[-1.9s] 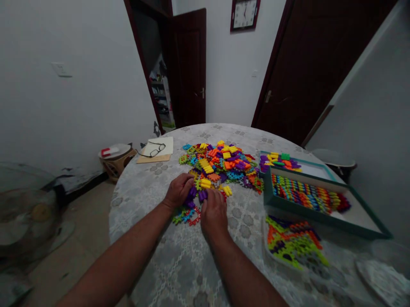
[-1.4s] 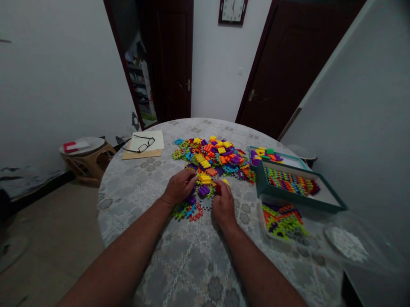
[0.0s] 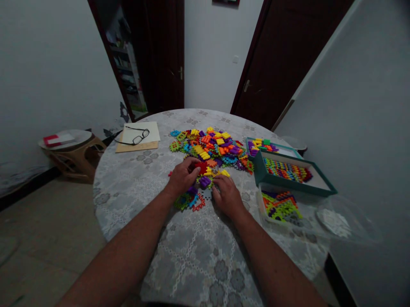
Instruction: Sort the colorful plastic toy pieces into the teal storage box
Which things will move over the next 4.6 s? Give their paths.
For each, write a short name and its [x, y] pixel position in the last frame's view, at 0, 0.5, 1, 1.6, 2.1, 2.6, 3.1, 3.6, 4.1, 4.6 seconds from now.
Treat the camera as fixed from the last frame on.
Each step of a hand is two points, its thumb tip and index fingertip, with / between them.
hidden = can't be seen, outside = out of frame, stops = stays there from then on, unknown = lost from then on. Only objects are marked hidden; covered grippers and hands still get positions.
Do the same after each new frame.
stack of red, green and grey toy pieces: [201, 168] [201, 169] [202, 171] [210, 179] [208, 177] [211, 183] [210, 183] [204, 176] [212, 187] [203, 174]
purple ridged toy block: [205, 182] [207, 179] [219, 177] [224, 176] stops
left hand: [200, 169]/[200, 164] [199, 169]/[201, 164] [200, 171]/[202, 167] [208, 179]/[210, 175] [207, 177]/[206, 175] [206, 184]/[209, 183] [204, 184]/[209, 182] [203, 177]/[203, 174] [206, 188]/[213, 179] [201, 177]/[203, 171]
right hand: [214, 188]/[211, 182] [213, 184]/[211, 182] [227, 177]/[224, 182] [220, 181]/[215, 179] [219, 189]/[218, 187] [222, 183]/[221, 188] [220, 182]/[216, 183] [218, 194]/[216, 195] [218, 185]/[214, 188] [204, 205]/[199, 200]

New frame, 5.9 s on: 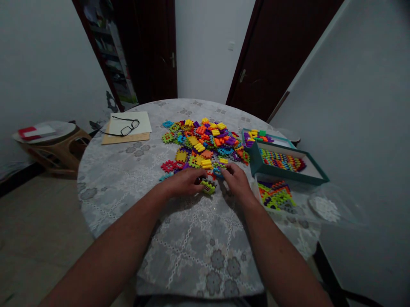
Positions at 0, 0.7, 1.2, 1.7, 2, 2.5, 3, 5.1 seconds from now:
left hand: [202, 188]/[208, 184] [203, 190]/[205, 184] [202, 189]/[209, 180] [203, 189]/[210, 184] [203, 190]/[212, 183] [204, 190]/[215, 179] [205, 195]/[215, 180] [199, 171]/[206, 169]
right hand: [222, 169]/[222, 170] [217, 177]/[215, 179] [211, 181]/[208, 187] [215, 190]/[209, 183] [218, 192]/[207, 183] [211, 194]/[205, 180] [209, 196]/[201, 181] unknown

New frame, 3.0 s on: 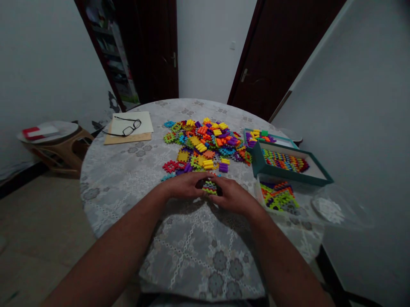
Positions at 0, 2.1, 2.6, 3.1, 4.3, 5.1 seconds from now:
stack of red, green and grey toy pieces: [209, 187] hidden [307, 162] hidden [305, 165] [305, 165]
stack of blue and orange toy frames: hidden [219, 179] [219, 179] [219, 179] [209, 183] [210, 181]
left hand: [207, 196]/[217, 180] [201, 171]/[208, 169] [200, 170]/[206, 168] [199, 168]/[204, 170] [178, 159]/[182, 158] [172, 193]/[171, 182]

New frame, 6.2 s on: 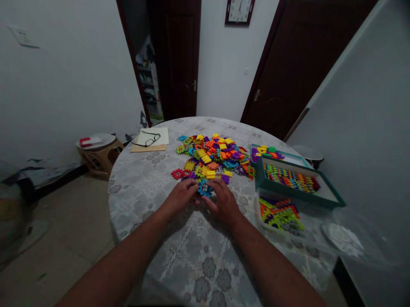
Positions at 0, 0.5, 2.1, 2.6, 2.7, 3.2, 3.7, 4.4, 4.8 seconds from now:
stack of blue and orange toy frames: [204, 188] [203, 188] [315, 179] hidden hidden hidden hidden hidden hidden
stack of red, purple and yellow toy gears: [180, 174] [180, 174] [180, 174] [180, 174] [180, 174] [180, 174] [182, 175] [192, 184] [192, 185]
left hand: [204, 186]/[201, 188] [202, 194]/[200, 189] [203, 196]/[202, 197] [201, 195]/[201, 195] [201, 195]/[201, 194] [188, 184]/[191, 185] [181, 179]/[181, 169] [194, 191]/[196, 181] [192, 190]/[197, 179]
right hand: [205, 197]/[205, 185] [209, 190]/[207, 182] [311, 185]/[315, 184] [316, 184]/[323, 183] unknown

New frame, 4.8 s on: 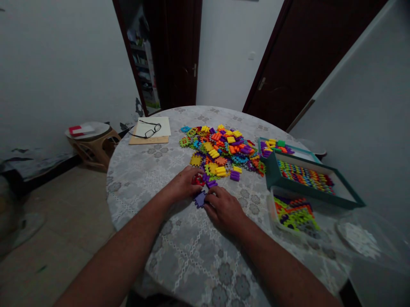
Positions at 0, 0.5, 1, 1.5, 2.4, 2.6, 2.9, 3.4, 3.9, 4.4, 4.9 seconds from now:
stack of red, purple and yellow toy gears: [199, 181] [204, 192] [207, 193] [209, 190] [210, 197] [211, 193] [214, 192] [215, 190] [214, 188] [208, 193] [207, 196]
left hand: [200, 187]/[206, 176] [201, 190]/[210, 182] [207, 192]/[215, 178] [205, 185]/[212, 174] [206, 199]/[211, 192] [209, 195]/[212, 190] [205, 175]/[205, 170] [213, 168]/[209, 162] [208, 183]/[210, 179] [204, 200]/[207, 194] [203, 205]/[209, 196]
right hand: [206, 205]/[204, 203] [215, 193]/[211, 194] [218, 192]/[215, 185] [216, 199]/[211, 193] [215, 201]/[209, 194] [214, 200]/[210, 191] [216, 198]/[211, 188] [217, 196]/[213, 186] [219, 197]/[214, 187] [216, 202]/[210, 190] [215, 203]/[208, 190]

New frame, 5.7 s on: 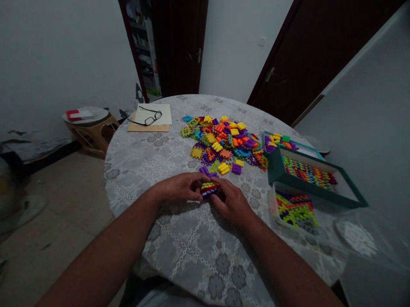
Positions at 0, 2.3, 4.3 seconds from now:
stack of red, purple and yellow toy gears: [210, 188] [276, 162] hidden
left hand: [203, 199]/[213, 184] [210, 194]/[213, 181] [210, 194]/[214, 185]
right hand: [215, 196]/[209, 179] [281, 173]/[279, 162] [293, 172]/[284, 174]

